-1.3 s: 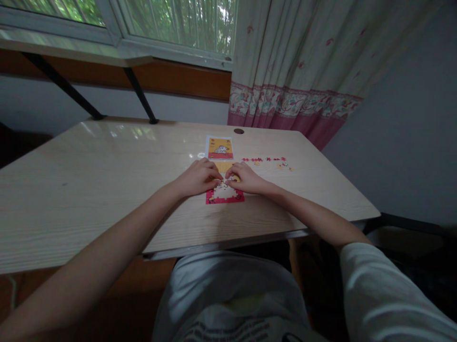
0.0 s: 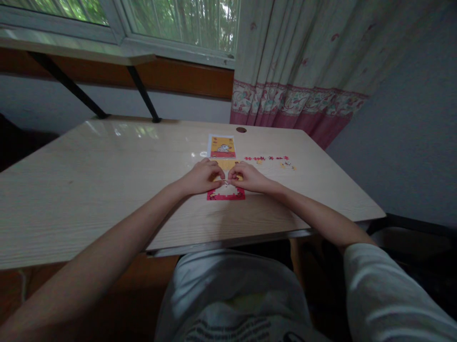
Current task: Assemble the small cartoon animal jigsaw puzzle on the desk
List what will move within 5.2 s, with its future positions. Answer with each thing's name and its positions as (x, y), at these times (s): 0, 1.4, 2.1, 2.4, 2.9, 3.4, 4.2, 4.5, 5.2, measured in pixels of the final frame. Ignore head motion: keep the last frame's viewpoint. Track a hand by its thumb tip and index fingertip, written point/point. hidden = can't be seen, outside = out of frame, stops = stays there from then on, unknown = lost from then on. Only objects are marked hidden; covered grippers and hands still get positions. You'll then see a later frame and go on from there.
left hand: (223, 183)/(222, 181) (223, 168)/(221, 171) (215, 173)/(214, 164) (216, 175)/(215, 165) (216, 175)/(214, 165) (218, 175)/(216, 166) (220, 178)/(217, 166) (221, 178)/(219, 168) (220, 179)/(224, 173)
right hand: (229, 182)/(230, 182) (227, 175)/(226, 170) (229, 176)/(229, 173) (229, 175)/(229, 173) (225, 181)/(224, 178) (223, 183)/(223, 178) (226, 179)/(225, 177) (227, 179)/(225, 177) (253, 154)/(250, 155)

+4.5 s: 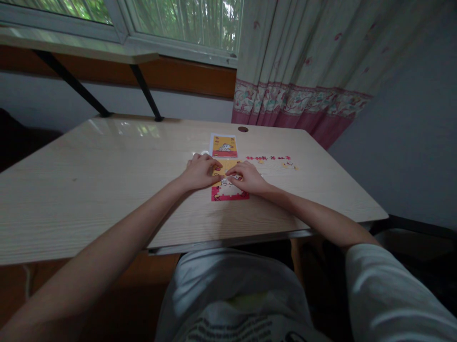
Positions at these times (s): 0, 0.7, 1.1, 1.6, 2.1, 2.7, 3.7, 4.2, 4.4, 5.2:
small white patterned puzzle piece: (225, 179) (226, 177) (226, 175) (219, 169) (218, 168) hidden hidden hidden hidden hidden
white puzzle piece with dark marks: hidden (259, 175) (259, 175) (259, 176) (247, 170) (234, 169) (232, 174) (231, 179) stops
left hand: (222, 177)/(220, 167) (222, 178)/(225, 172) (222, 178)/(226, 174) (217, 168)/(216, 170) (218, 165)/(217, 166) (230, 169)/(228, 171) (223, 175)/(226, 174) (219, 178)/(227, 181) stops
right hand: (228, 178)/(226, 176) (254, 154)/(252, 154) (259, 162)/(257, 163) (263, 179)/(260, 176) (248, 171)/(247, 170) (236, 168)/(235, 168) (237, 177)/(236, 178) (236, 179)/(235, 180) stops

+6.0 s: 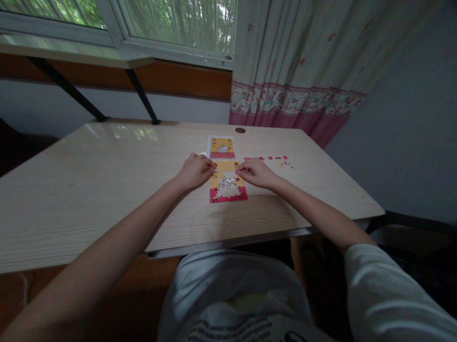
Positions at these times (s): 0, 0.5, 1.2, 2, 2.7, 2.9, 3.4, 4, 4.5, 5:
small white patterned puzzle piece: (216, 170) (215, 170) (229, 168) stops
left hand: (214, 170)/(214, 169) (214, 170)/(212, 169) (228, 170)/(224, 169) (229, 171)/(226, 169) (226, 167)/(224, 168) (224, 168)/(223, 169) (222, 168)/(223, 169) (225, 169)/(225, 170) (230, 173)/(228, 175) (225, 172)/(225, 173)
right hand: (238, 173)/(237, 175) (238, 173)/(237, 176) (235, 171)/(233, 169) (234, 171)/(233, 171) (232, 172)/(233, 172) (231, 173)/(233, 173) (231, 172)/(233, 173) (228, 176)/(230, 167) (228, 177)/(229, 167) (230, 174)/(231, 171)

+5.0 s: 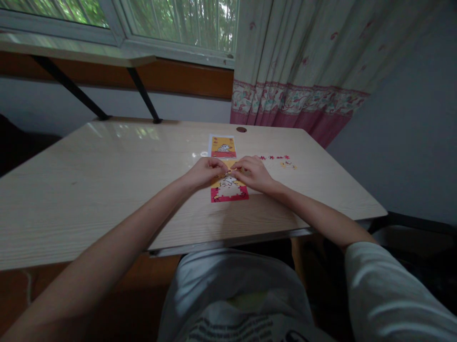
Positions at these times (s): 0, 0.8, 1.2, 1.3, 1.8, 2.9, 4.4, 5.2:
left hand: (226, 171)/(226, 173) (213, 171)/(219, 172) (216, 173)/(222, 174) stops

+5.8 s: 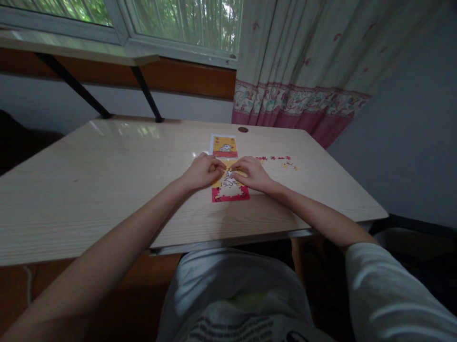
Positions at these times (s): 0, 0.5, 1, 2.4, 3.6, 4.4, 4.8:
left hand: (221, 171)/(225, 170) (225, 173)/(227, 175) (223, 172)/(227, 175) (223, 175)/(232, 176) (211, 169)/(214, 167) stops
right hand: (231, 175)/(231, 171) (234, 168)/(230, 162) (237, 171)/(236, 170) (241, 177)/(239, 179) (257, 163)/(253, 162) (290, 165)/(290, 164) (288, 167)/(292, 164)

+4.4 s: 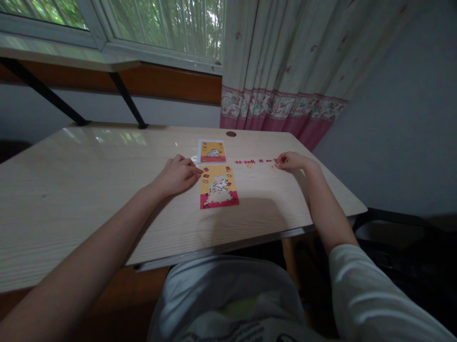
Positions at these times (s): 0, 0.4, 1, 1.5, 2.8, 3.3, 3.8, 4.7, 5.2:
yellow and white puzzle piece: (277, 165) (277, 165) (231, 172) (219, 177) (218, 181) stops
left hand: (199, 175)/(203, 174) (198, 174)/(202, 174) (212, 176)/(215, 179) (217, 177)/(218, 179) (205, 181)/(216, 181) (207, 182)/(216, 183) (212, 186)/(216, 186) (206, 182)/(216, 184) (205, 184)/(215, 184)
right hand: (278, 168)/(278, 166) (276, 169)/(279, 167) (232, 171)/(231, 170) (222, 176)/(221, 173) (222, 182)/(220, 180) (222, 183)/(220, 181) (222, 185)/(221, 187) (225, 186)/(219, 186) (226, 186)/(220, 187)

